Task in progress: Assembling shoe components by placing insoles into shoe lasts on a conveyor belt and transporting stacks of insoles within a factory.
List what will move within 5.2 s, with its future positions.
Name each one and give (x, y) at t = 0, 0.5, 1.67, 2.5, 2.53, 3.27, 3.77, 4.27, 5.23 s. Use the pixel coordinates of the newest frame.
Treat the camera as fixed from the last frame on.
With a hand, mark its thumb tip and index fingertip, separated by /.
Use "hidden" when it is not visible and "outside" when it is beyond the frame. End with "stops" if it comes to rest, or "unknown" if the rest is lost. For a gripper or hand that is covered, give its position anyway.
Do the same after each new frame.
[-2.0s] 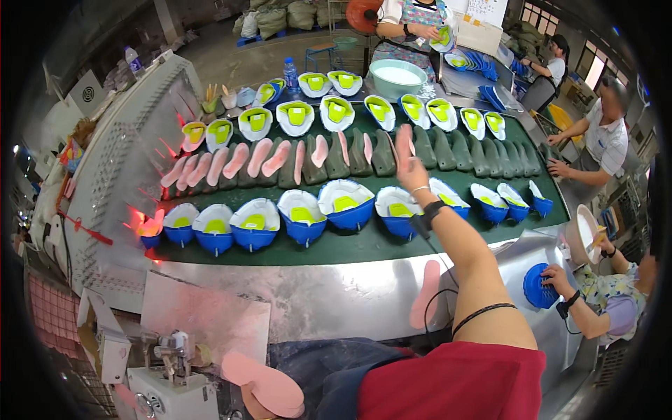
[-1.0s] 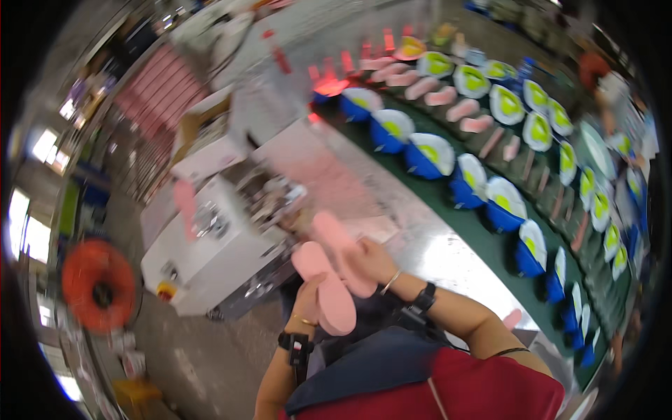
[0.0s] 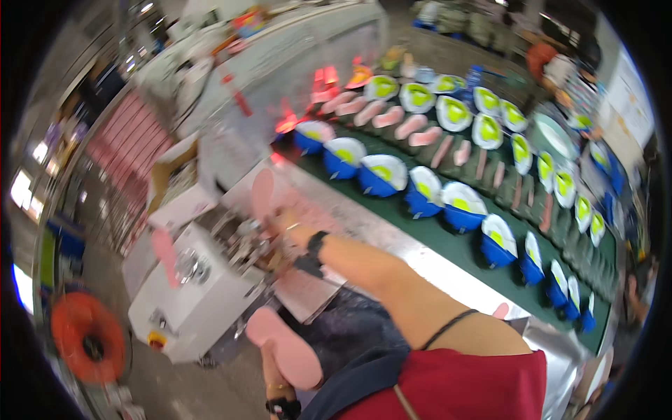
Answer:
stack of pink insoles: (285, 348) (306, 329) (314, 336) (307, 348) (307, 349) (299, 355) (303, 361) (311, 340) (332, 334)
pink insole: (546, 213) (546, 213) (546, 213) (546, 213) (546, 213) (546, 213) (546, 213) (546, 213) (529, 205)
pink insole: (264, 195) (497, 181) hidden hidden hidden hidden hidden hidden (550, 217)
pink insole: hidden hidden (329, 276) (309, 253) (312, 257) (299, 249) (320, 178) (545, 220) (551, 228)
left hand: (264, 346)/(278, 341) (294, 319)/(313, 319) (312, 333)/(318, 324) (296, 340)/(311, 332) (295, 341)/(311, 333) (286, 353)/(293, 346) (295, 358)/(301, 351) (300, 335)/(311, 329) (322, 328)/(331, 326)
right hand: (264, 223)/(267, 223) (492, 194)/(498, 195) (324, 280)/(326, 273) (322, 252)/(324, 251) (327, 254)/(327, 255) (297, 223)/(305, 214) (323, 195)/(326, 197) (537, 231)/(540, 231) (519, 221)/(520, 219)

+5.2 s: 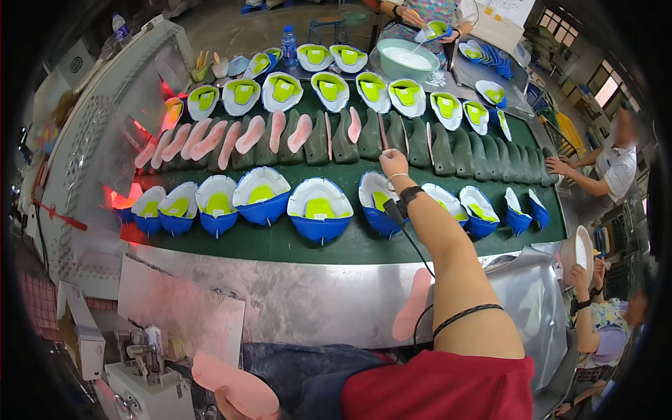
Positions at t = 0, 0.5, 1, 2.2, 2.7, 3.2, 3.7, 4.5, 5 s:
stack of pink insoles: (237, 386) (244, 392) (246, 380) (246, 413) (251, 409) (256, 399) (251, 399) (265, 416) (260, 418)
pink insole: (383, 134) (380, 134) (369, 152) stops
pink insole: hidden hidden (242, 367) (148, 296) (314, 171) (438, 161) stops
pink insole: hidden hidden hidden hidden hidden hidden (237, 405) (162, 377) (139, 321)
left hand: (221, 388)/(234, 378) (228, 397)/(237, 386) (239, 376)/(237, 366) (230, 417)/(234, 404) (242, 408)/(245, 400) (245, 394)/(251, 378) (242, 397)/(242, 385) (244, 413)/(254, 398) (243, 416)/(248, 405)
right hand: (382, 156)/(385, 153) (375, 157)/(379, 152) (240, 352)/(246, 341) (160, 306)/(170, 296) (323, 188)/(328, 183) (429, 169)/(431, 158) (241, 378)/(243, 370) (186, 317)/(183, 302) (174, 280)/(179, 278)

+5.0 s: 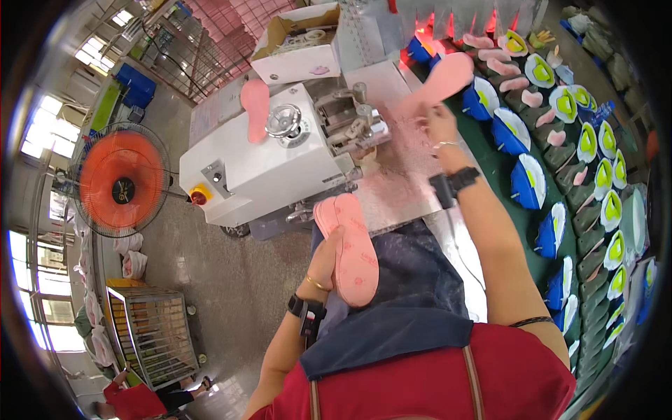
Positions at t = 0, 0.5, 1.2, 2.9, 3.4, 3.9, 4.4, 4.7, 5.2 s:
stack of pink insoles: (349, 249) (376, 247) (378, 251) (374, 253) (407, 263) (373, 260) (358, 282) (351, 277) (349, 277)
pink insole: (436, 87) (592, 282) (585, 236) stops
pink insole: hidden hidden hidden (597, 272) (601, 303) stops
pink insole: hidden hidden hidden hidden hidden (412, 255) (396, 153) (399, 178) (469, 120)
left hand: (342, 231)/(356, 229) (374, 237)/(385, 234) (379, 258)/(386, 245) (367, 237)/(369, 247) (411, 252)/(415, 262) (372, 241)/(384, 242) (351, 258)/(372, 259) (343, 255)/(361, 254) (354, 290)/(359, 275)
right hand: (433, 106)/(432, 110) (590, 288)/(592, 290) (425, 238)/(430, 232) (577, 270)/(584, 272) (586, 284)/(593, 283) (401, 246)/(401, 241) (402, 157)/(413, 141) (420, 158)/(431, 144) (452, 143)/(455, 144)

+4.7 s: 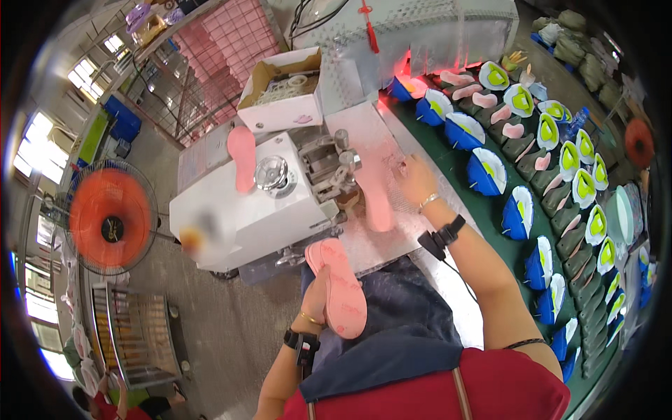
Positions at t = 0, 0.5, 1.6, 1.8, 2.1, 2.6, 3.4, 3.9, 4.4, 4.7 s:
stack of pink insoles: (338, 288) (335, 288) (384, 284) (369, 284) (350, 303) (347, 298) (375, 295) (371, 291) (336, 272) (339, 298)
pink insole: (374, 191) (433, 133) hidden hidden hidden hidden (591, 299) stops
pink insole: hidden hidden hidden (389, 273) (378, 206) (379, 187) (587, 266) (591, 299) stops
pink insole: hidden hidden hidden hidden hidden hidden hidden hidden (361, 271) (391, 272)
left hand: (328, 266)/(346, 266) (342, 301)/(345, 285) (379, 303)/(388, 289) (372, 273)/(378, 272) (343, 281)/(362, 283) (342, 276)/(359, 280) (371, 274)/(383, 282) (385, 269)/(393, 273) (340, 248)/(345, 241) (328, 268)/(356, 273)
right hand: (393, 173)/(402, 160) (421, 157)/(423, 158) (466, 250)/(462, 250) (398, 261)/(402, 261) (385, 198)/(392, 194) (398, 179)/(407, 174) (576, 271)/(579, 275) (580, 280)/(584, 278) (358, 268)/(363, 267) (378, 259)/(367, 270)

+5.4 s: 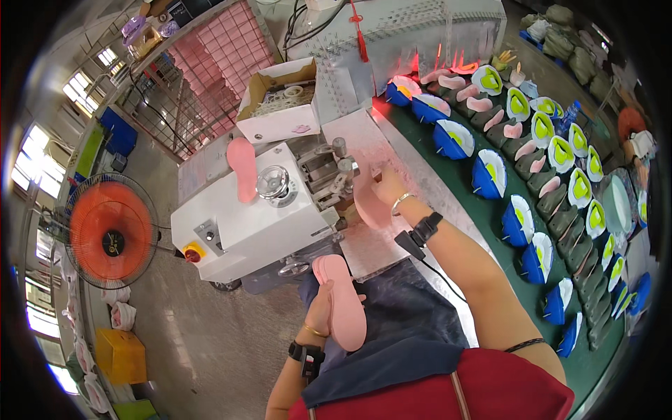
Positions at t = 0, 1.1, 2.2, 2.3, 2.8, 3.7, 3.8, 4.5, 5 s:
stack of pink insoles: (341, 301) (344, 290) (362, 299) (354, 309) (353, 306) (377, 298) (381, 296) (379, 291) (363, 319)
pink insole: (369, 195) (569, 212) hidden hidden hidden hidden hidden hidden hidden
pink insole: hidden hidden (395, 243) (379, 222) (382, 197) (594, 277) (598, 287) hidden hidden
pink insole: hidden hidden hidden hidden hidden hidden hidden (401, 290) (389, 214)
left hand: (330, 281)/(352, 281) (339, 274)/(352, 283) (364, 279)/(374, 281) (347, 286)/(367, 288) (344, 282)/(367, 288) (377, 281)/(389, 285) (379, 280)/(390, 285) (387, 283)/(389, 279) (354, 295)/(376, 301)
right hand: (374, 185)/(378, 170) (562, 228)/(567, 228) (396, 233)/(398, 231) (380, 204)/(386, 201) (398, 188)/(406, 183) (589, 285)/(591, 286) (592, 294)/(593, 294) (408, 281)/(412, 278) (389, 207)/(396, 198)

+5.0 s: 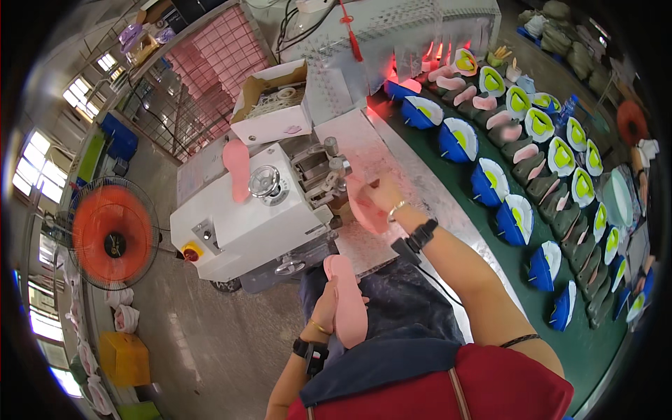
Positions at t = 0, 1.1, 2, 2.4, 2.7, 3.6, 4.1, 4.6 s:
stack of pink insoles: (345, 300) (347, 298) (383, 284) (350, 307) (350, 308) (350, 299) (377, 290) (368, 290)
pink insole: (365, 197) (523, 181) hidden hidden hidden hidden (596, 287) hidden
pink insole: hidden hidden hidden (374, 220) (364, 167) (551, 208) (600, 306) hidden
left hand: (334, 276)/(357, 281) (342, 277)/(357, 285) (379, 281)/(387, 278) (341, 285)/(360, 289) (341, 287)/(361, 291) (358, 301)/(359, 299) (376, 277)/(388, 282) (373, 274)/(384, 273)
right hand: (364, 189)/(371, 181) (521, 195)/(520, 196) (448, 253)/(448, 254) (378, 206)/(385, 204) (386, 192)/(391, 186) (543, 221)/(542, 223) (594, 317)/(598, 312) (395, 278)/(396, 278)

